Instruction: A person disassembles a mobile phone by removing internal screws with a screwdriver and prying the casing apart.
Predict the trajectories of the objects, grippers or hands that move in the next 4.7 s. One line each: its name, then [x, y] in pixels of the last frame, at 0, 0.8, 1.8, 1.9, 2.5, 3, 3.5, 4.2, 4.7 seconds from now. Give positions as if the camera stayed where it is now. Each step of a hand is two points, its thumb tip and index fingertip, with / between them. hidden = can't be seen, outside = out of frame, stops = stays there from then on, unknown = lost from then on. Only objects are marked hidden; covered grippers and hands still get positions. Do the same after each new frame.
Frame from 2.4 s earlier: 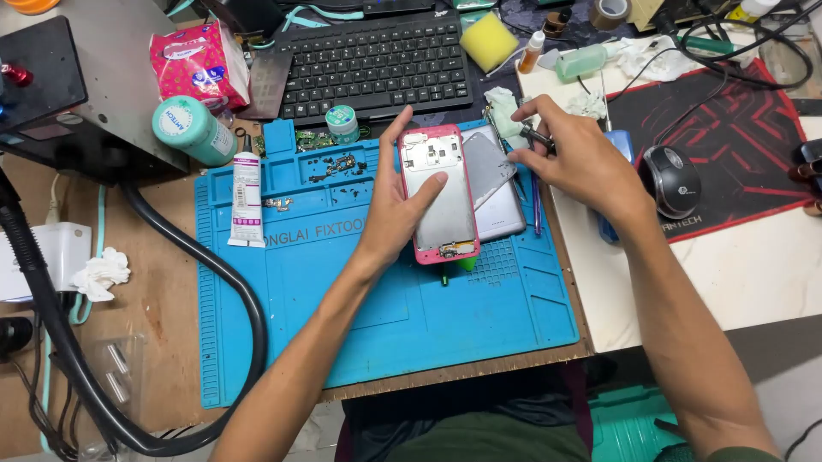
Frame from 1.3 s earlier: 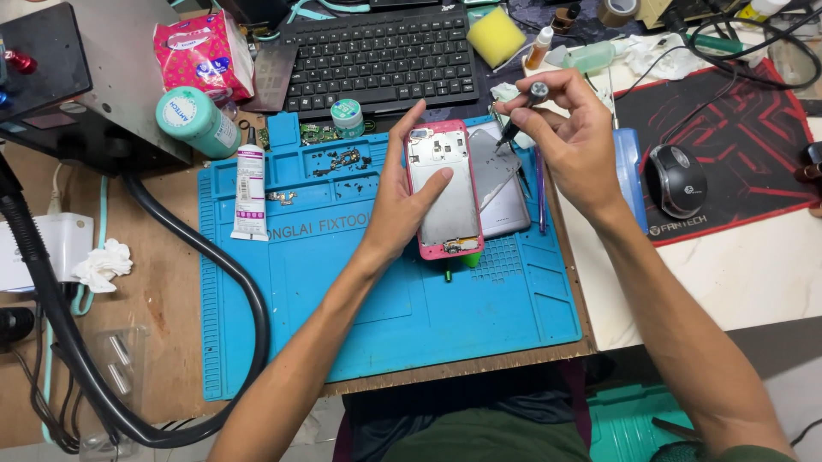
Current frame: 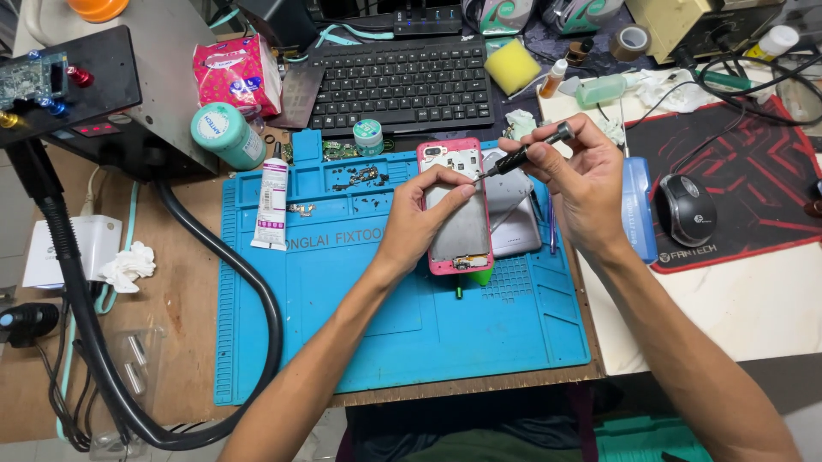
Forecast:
pink opened smartphone: [455, 207] [455, 209] [477, 229] [477, 231] [477, 232] [477, 232] [475, 231] [474, 229] [448, 197]
black precision screwdriver: [520, 154] [520, 158] [532, 164] [532, 166] [521, 166] [522, 163] [522, 162] [522, 160] [546, 128]
left hand: [474, 187]/[474, 181] [475, 189]/[475, 183] [495, 210]/[486, 140] [496, 212]/[486, 142] [495, 212]/[486, 141] [497, 214]/[486, 141] [494, 212]/[485, 142] [488, 210]/[477, 140] [456, 179]/[439, 120]
right hand: [532, 142]/[539, 135] [521, 148]/[537, 138] [528, 167]/[566, 159] [525, 171]/[573, 158] [526, 165]/[545, 160] [529, 161]/[546, 156] [534, 158]/[550, 153] [508, 169]/[549, 151] [543, 137]/[592, 104]

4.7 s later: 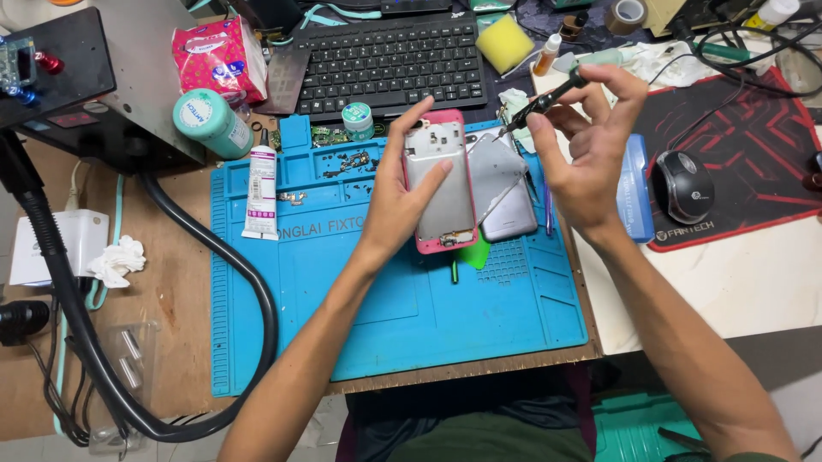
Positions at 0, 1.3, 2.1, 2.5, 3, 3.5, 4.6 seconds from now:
pink opened smartphone: [441, 181] [454, 196] [418, 158] [418, 159] [422, 164] [419, 163] [413, 162]
black precision screwdriver: [539, 105] [519, 126] [500, 148] [490, 157] [496, 163] [495, 163] [525, 145]
left hand: [448, 161]/[428, 100] [478, 184]/[477, 184] [419, 146]/[388, 95] [417, 146]/[390, 98] [424, 147]/[393, 94] [418, 147]/[390, 98] [418, 151]/[396, 111]
right hand: [537, 115]/[586, 78] [513, 133]/[561, 86] [499, 166]/[531, 131] [489, 176]/[516, 140] [491, 163]/[516, 142] [500, 158]/[522, 142] [511, 152]/[504, 148]

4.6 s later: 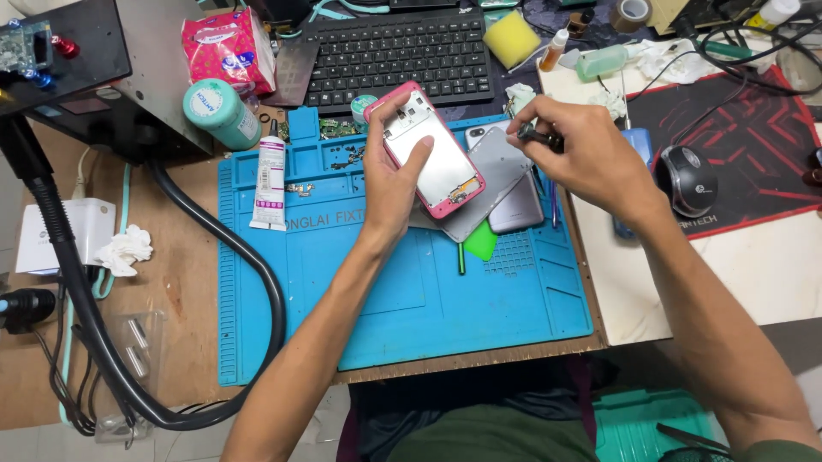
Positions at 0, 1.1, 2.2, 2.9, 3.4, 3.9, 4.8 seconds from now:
pink opened smartphone: [425, 150] [422, 147] [442, 160] [435, 151] [447, 160] [429, 150] [379, 116]
black precision screwdriver: [536, 135] [520, 154] [541, 87] [537, 105] [522, 120] [496, 83] [420, 140]
left hand: [430, 139]/[409, 99] [427, 136]/[406, 97] [449, 151]/[440, 109] [446, 137]/[449, 126] [465, 149]/[466, 145] [443, 135]/[446, 141] [379, 111]/[361, 78]
right hand: [522, 142]/[515, 138] [520, 167]/[519, 149] [535, 89]/[552, 71] [536, 106]/[557, 95] [525, 115]/[540, 99] [488, 87]/[509, 71] [430, 154]/[438, 126]

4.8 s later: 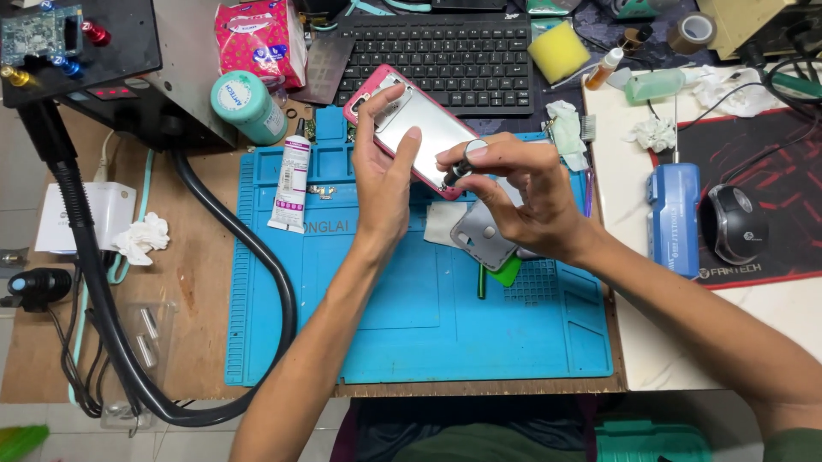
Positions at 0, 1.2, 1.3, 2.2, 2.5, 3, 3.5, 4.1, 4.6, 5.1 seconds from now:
pink opened smartphone: [415, 132] [424, 139] [425, 138] [422, 139] [420, 141] [453, 135] [448, 132] [465, 159] [488, 176] [489, 177]
black precision screwdriver: [460, 168] [469, 182] [459, 184] [452, 184] [442, 172] [501, 191] [596, 124] [571, 137] [581, 134] [570, 145]
left hand: [416, 128]/[400, 91] [419, 140]/[404, 99] [418, 139]/[404, 99] [418, 141]/[405, 103] [418, 142]/[403, 103] [447, 134]/[436, 96] [451, 115]/[450, 93] [472, 132]/[472, 156] [511, 178]/[512, 150] [504, 172]/[507, 170]
right hand: [467, 182]/[482, 158] [454, 189]/[471, 177] [451, 190]/[457, 177] [450, 188]/[448, 175] [436, 199]/[435, 166] [481, 206]/[513, 182] [580, 133]/[601, 104] [560, 152]/[568, 124] [577, 140]/[588, 115] [563, 152]/[579, 129]

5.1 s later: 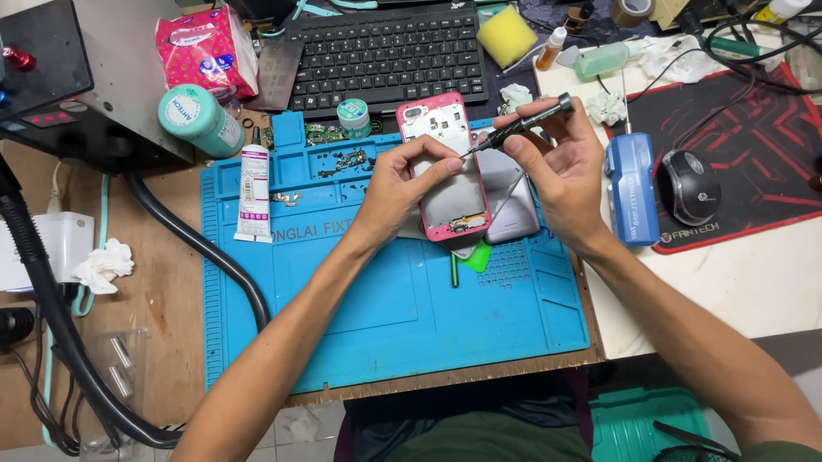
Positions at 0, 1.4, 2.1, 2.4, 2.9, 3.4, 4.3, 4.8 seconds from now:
pink opened smartphone: [444, 167] [433, 155] [424, 137] stops
black precision screwdriver: [516, 127] [526, 127] [501, 149] [479, 163] [473, 163] [484, 153] [503, 131] [500, 135]
left hand: [458, 160]/[462, 158] [441, 156]/[371, 86] [464, 168]/[421, 108] [455, 167]/[405, 106] [462, 171]/[411, 108] stops
right hand: [510, 135]/[523, 110] [516, 132]/[535, 110] [488, 165]/[545, 123] [472, 178]/[500, 145] [469, 180]/[494, 147] [476, 167]/[519, 119] [494, 141]/[551, 94] [491, 144]/[548, 96]

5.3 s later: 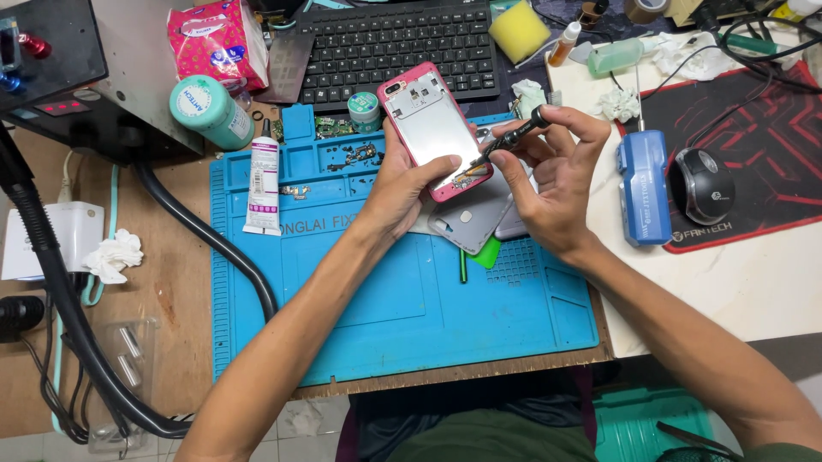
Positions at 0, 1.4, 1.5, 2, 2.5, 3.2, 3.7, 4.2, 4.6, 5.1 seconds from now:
pink opened smartphone: [435, 131] [445, 135] [451, 140] [454, 144] [458, 147] [461, 151] [448, 140] stops
black precision screwdriver: [509, 137] [523, 122] [526, 120] [532, 119] [533, 121] [535, 127] [528, 136] [494, 153] [497, 149] [499, 146]
left hand: [476, 162]/[427, 103] [464, 165]/[433, 115] [465, 169]/[409, 92] [469, 161]/[467, 126] [476, 164]/[479, 162] [475, 162]/[478, 168] [465, 151]/[477, 136] [471, 162]/[474, 124] stops
right hand: [498, 154]/[554, 107] [517, 132]/[572, 87] [521, 129]/[577, 82] [527, 127]/[582, 82] [523, 132]/[579, 86] [525, 138]/[587, 104] [518, 152]/[574, 120] [493, 168]/[527, 121] [496, 163]/[533, 110] [500, 159]/[538, 107]

